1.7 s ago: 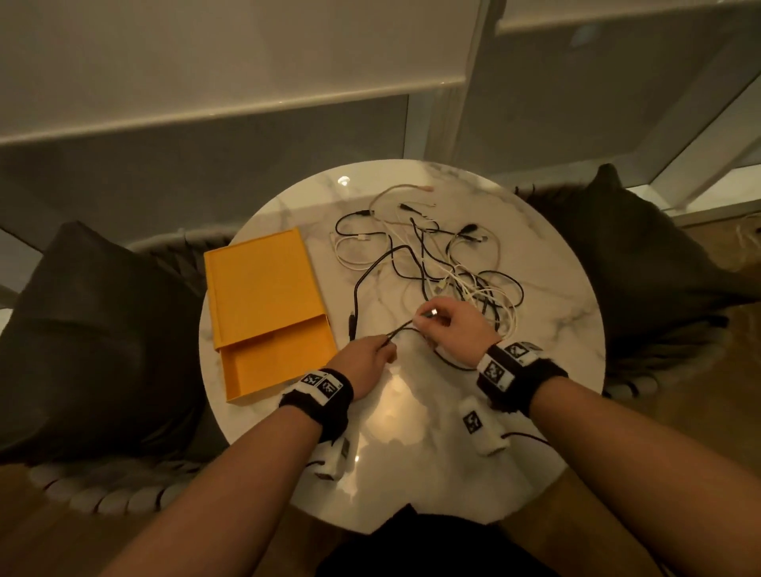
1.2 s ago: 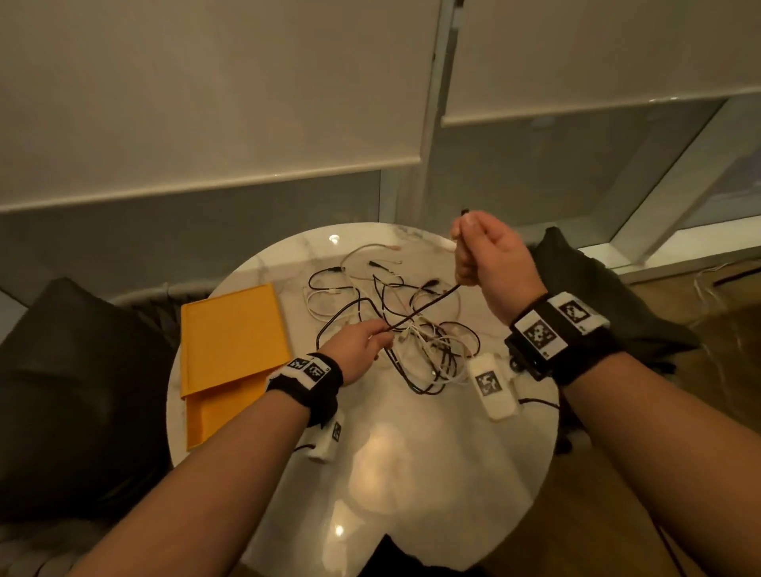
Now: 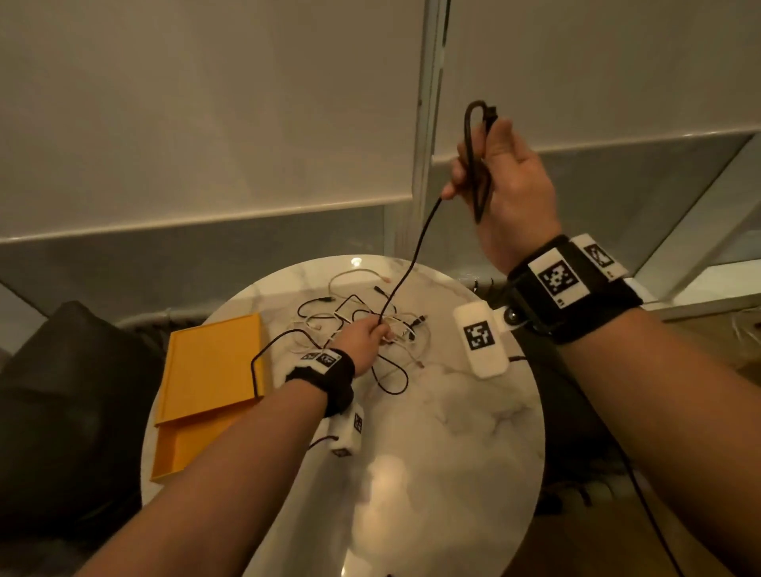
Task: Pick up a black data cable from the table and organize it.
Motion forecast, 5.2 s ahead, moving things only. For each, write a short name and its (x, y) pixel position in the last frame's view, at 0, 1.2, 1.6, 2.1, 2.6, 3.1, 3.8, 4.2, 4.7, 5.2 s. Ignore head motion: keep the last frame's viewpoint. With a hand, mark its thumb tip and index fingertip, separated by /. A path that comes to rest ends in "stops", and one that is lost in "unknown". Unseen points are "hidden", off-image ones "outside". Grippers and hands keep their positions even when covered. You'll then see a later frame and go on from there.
black data cable: (419, 247) (427, 215) (398, 269) (369, 431) (384, 432) (376, 432) (368, 414) (403, 316) (411, 246) (407, 337)
left hand: (385, 321)/(391, 332) (370, 286)/(378, 303) (379, 276)/(388, 298) (320, 447)/(319, 438) (273, 440)/(278, 441) (268, 429)/(273, 426) (337, 323)/(344, 327) (373, 348)/(380, 367) (351, 326)/(354, 345) (382, 281)/(393, 293)
right hand: (496, 121)/(465, 143) (543, 120)/(512, 151) (416, 253)/(405, 284) (380, 392)/(389, 423) (398, 405)/(403, 432) (385, 390)/(383, 418) (390, 323)/(373, 341) (451, 224)/(434, 248) outside/(605, 24) (369, 286)/(371, 319)

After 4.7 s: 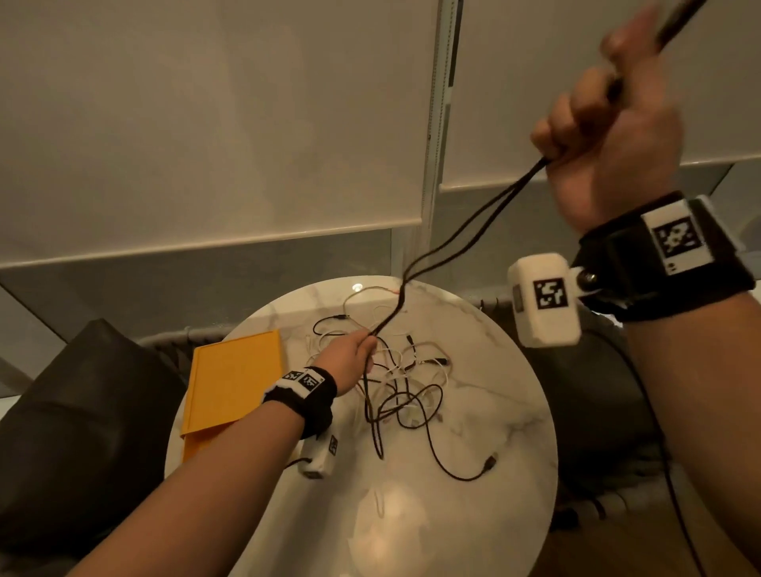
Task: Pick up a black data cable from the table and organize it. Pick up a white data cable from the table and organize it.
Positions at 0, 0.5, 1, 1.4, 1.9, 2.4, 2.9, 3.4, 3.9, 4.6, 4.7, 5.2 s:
black data cable: (434, 259) (431, 343) (458, 355) (441, 311) (487, 189) (450, 275) (434, 274) (438, 266) (436, 388) (435, 469) (434, 465) (411, 447)
white data cable: hidden hidden hidden hidden hidden hidden hidden hidden hidden (398, 423) (398, 423) (401, 360)
left hand: (375, 335)/(377, 353) (407, 291)/(417, 302) (402, 309)/(403, 320) (395, 309)/(396, 315) (397, 292)/(400, 301) (376, 258)/(386, 261) (350, 200)/(367, 192) (328, 238)/(340, 254) (370, 372)/(372, 395) (376, 410)/(372, 398) (380, 410)/(379, 411) (396, 332)/(400, 341)
right hand: (624, 40)/(597, 84) (399, 294)/(399, 324) (410, 301)/(407, 281) (433, 255)/(433, 273) (596, 107)/(565, 138) (486, 275)/(478, 289) (488, 307)/(483, 317) (480, 329)/(477, 339) (481, 374)/(480, 381) (473, 408)/(487, 421) (471, 390)/(483, 412) (437, 357)/(437, 356)

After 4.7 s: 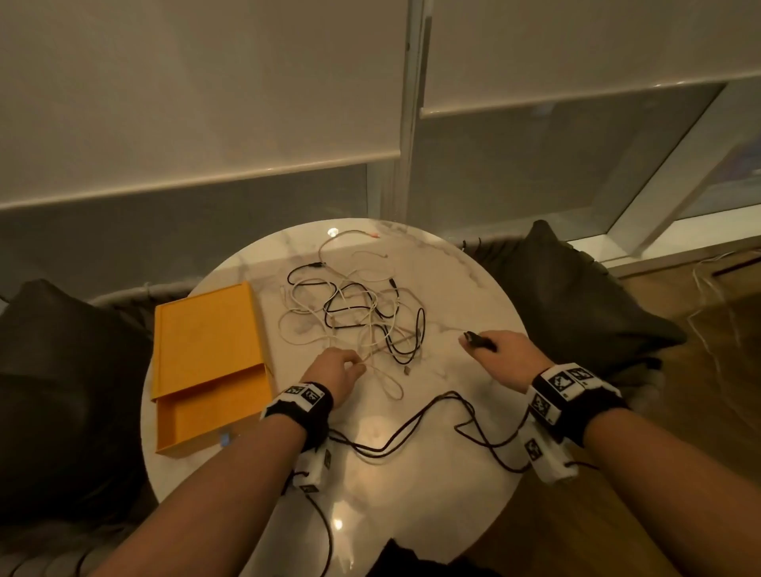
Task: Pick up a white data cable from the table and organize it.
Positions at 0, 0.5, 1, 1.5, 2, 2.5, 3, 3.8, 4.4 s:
black data cable: (422, 413) (398, 400) (394, 400) (407, 396) (411, 392) (411, 379) (418, 361) (353, 400) (391, 171)
white data cable: (383, 374) (385, 310) (399, 306) (405, 334) (420, 315) (401, 268) (451, 243) (439, 255) (458, 139)
left hand: (364, 361)/(362, 361) (378, 281)/(383, 290) (357, 305)/(345, 331) (328, 276)/(356, 274) (410, 290)/(419, 302) (403, 265)/(403, 261) (422, 272)/(429, 293) (458, 262)/(434, 195) (370, 237)/(373, 257)
right hand: (459, 336)/(471, 358) (424, 306)/(424, 305) (443, 298)/(440, 314) (441, 332)/(436, 341) (421, 263)/(411, 270) (427, 246)/(428, 252) (484, 172)/(468, 192) (478, 105)/(491, 165) (571, 67)/(576, 128)

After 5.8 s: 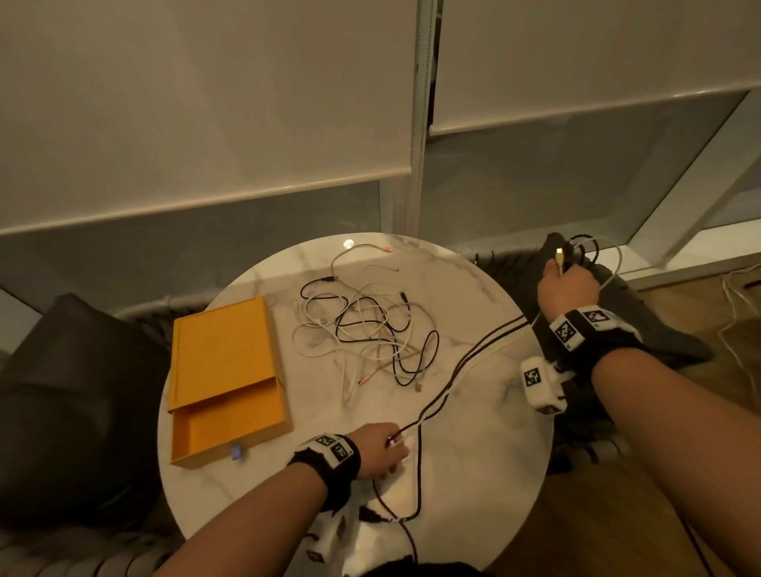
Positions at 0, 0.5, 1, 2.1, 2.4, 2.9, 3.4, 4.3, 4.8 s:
black data cable: (458, 369) (435, 424) (440, 394) (422, 406) (417, 398) (443, 345) (422, 369) (435, 349) (427, 369)
white data cable: (476, 363) (441, 459) (476, 437) (408, 490) (410, 492) (471, 329) hidden hidden hidden
white cable with pink plugs: (345, 297) (345, 297) (345, 297) (404, 271) (439, 225) (419, 246) (403, 226) (416, 255) (421, 215)
left hand: (409, 445)/(401, 451) (376, 396)/(375, 375) (362, 387)/(365, 381) (421, 206)/(396, 183) (426, 233)/(426, 234) (364, 294)/(361, 315) (399, 231)/(403, 252) (361, 231)/(367, 250) (395, 244)/(395, 271)
right hand: (551, 262)/(555, 283) (481, 340)/(497, 350) (457, 340)/(463, 354) (429, 211)/(421, 209) (465, 175)/(455, 192) (653, 29)/(609, 43) (420, 211)/(411, 236) (478, 164)/(470, 191) (448, 192)/(442, 223)

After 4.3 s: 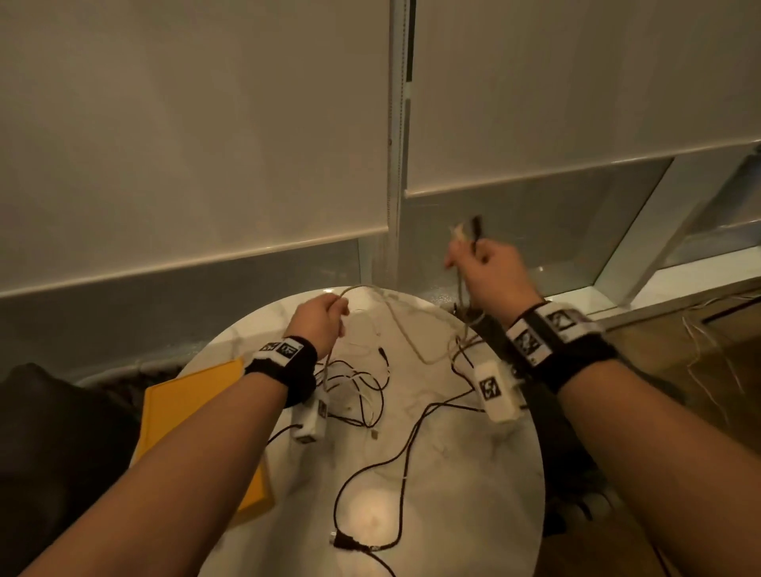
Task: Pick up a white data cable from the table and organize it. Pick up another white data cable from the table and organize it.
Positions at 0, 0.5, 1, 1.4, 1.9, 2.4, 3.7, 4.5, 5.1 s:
black data cable: (422, 419) (415, 439) (417, 446) (412, 455) (416, 438) (423, 414) (410, 460) (407, 414) (395, 424)
white data cable: hidden hidden (443, 500) (428, 491) (433, 485) (437, 466) hidden hidden hidden
white cable with pink plugs: (398, 324) (402, 288) (393, 347) (388, 459) (383, 447) (429, 442) (380, 480) (402, 458) (383, 456)
white data cable: (350, 402) (350, 402) (350, 402) (350, 402) (350, 402) (350, 402) (412, 321) (392, 307) (398, 294)
left hand: (344, 296)/(349, 314) (378, 313)/(379, 338) (370, 466)/(363, 494) (315, 499)/(331, 478) (380, 417)/(390, 411) (372, 426)/(380, 419) (416, 320)/(413, 279) (346, 325)/(347, 344) (372, 329)/(375, 336)
right hand: (452, 238)/(446, 262) (426, 263)/(422, 291) (479, 303)/(476, 325) (461, 446)/(467, 441) (452, 435)/(465, 447) (467, 371)/(489, 391) (418, 308)/(414, 321) (514, 205)/(492, 241) (435, 237)/(426, 252)

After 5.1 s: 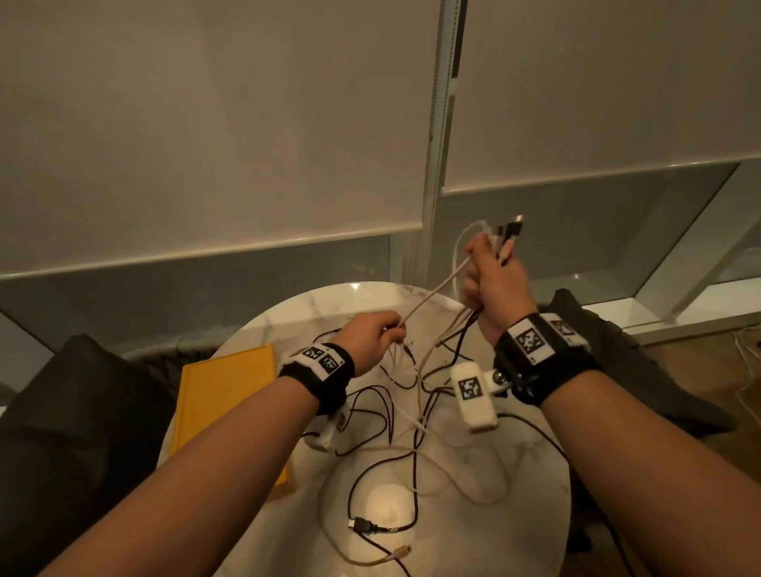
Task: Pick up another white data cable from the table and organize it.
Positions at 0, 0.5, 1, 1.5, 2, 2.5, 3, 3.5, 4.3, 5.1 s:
black data cable: (422, 422) (434, 407) (427, 424) (449, 430) (438, 475) (437, 465) (432, 447) (431, 444) (430, 466) (431, 463)
white cable with pink plugs: (410, 452) (426, 456) (430, 470) (442, 485) (444, 514) (422, 486) (439, 504) (435, 508) (443, 524) (433, 508)
white data cable: (434, 292) (478, 281) (463, 279) (439, 268) (442, 307) (462, 441) (406, 481) (409, 485) (396, 493) (389, 471)
thin white cable: (363, 417) (363, 417) (363, 417) (363, 417) (363, 417) (363, 417) (363, 417) (352, 404) (445, 388) (420, 287)
left hand: (403, 326)/(405, 333) (340, 352)/(338, 341) (459, 316)/(465, 330) (359, 326)/(363, 336) (426, 353)/(424, 381) (364, 460)/(363, 463) (362, 464)/(369, 448) (351, 392)/(355, 401) (407, 358)/(409, 381) (409, 267)/(411, 287)
right hand: (475, 236)/(465, 251) (547, 204)/(532, 224) (469, 244)/(466, 256) (558, 205)/(546, 219) (452, 286)/(444, 305) (455, 408)/(469, 424) (475, 421)/(485, 426) (472, 397)/(477, 408) (479, 255)/(461, 284) (442, 252)/(415, 264)

